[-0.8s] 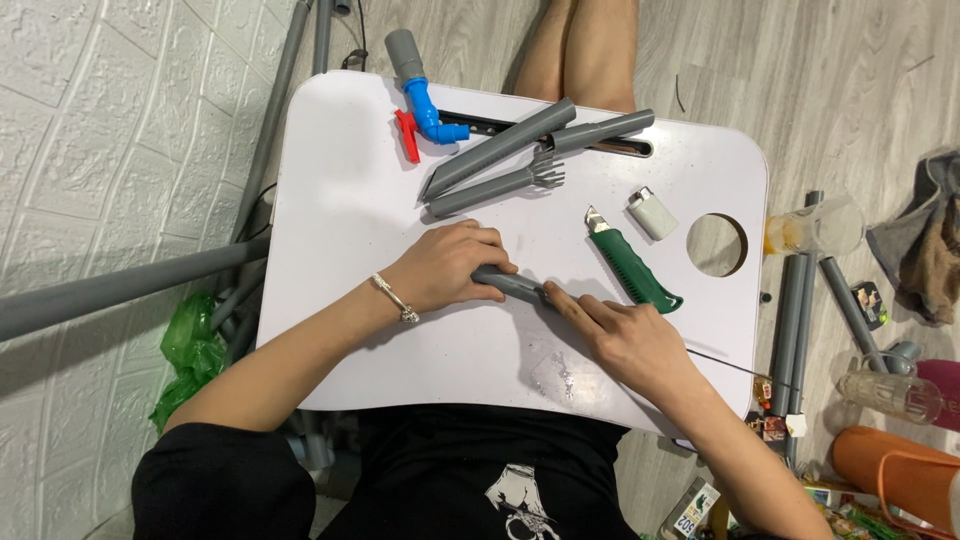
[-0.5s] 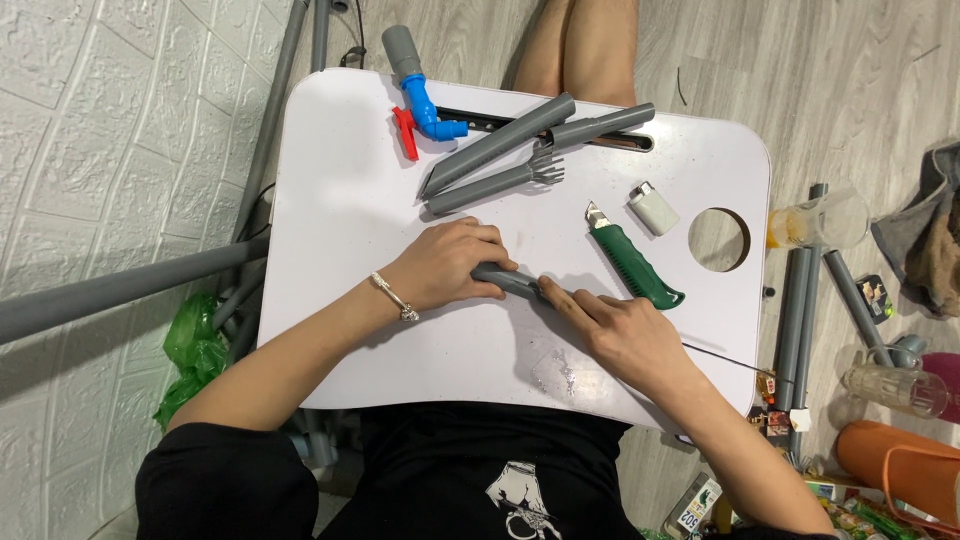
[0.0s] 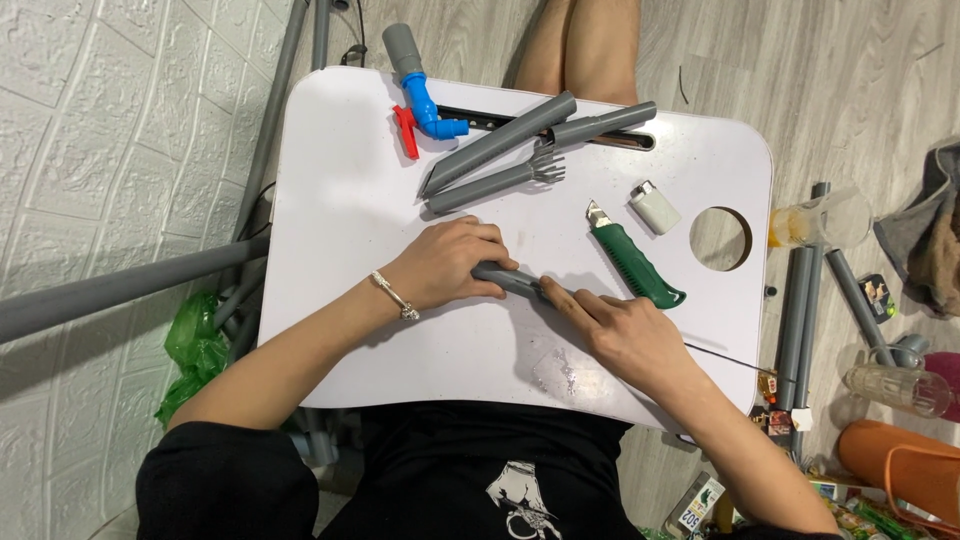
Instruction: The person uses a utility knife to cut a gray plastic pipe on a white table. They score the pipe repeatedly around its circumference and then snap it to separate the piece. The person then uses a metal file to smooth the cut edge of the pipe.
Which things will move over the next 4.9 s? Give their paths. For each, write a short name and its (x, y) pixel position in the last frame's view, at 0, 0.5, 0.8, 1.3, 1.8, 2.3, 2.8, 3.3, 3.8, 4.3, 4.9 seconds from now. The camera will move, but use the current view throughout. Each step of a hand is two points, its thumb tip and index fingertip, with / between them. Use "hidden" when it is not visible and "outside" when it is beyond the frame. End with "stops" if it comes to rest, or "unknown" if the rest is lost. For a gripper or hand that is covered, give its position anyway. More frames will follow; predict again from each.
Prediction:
right hand: (585, 315)/(549, 279) (590, 303)/(579, 275) (578, 297)/(556, 275) (587, 303)/(553, 282) (580, 304)/(553, 284) stops

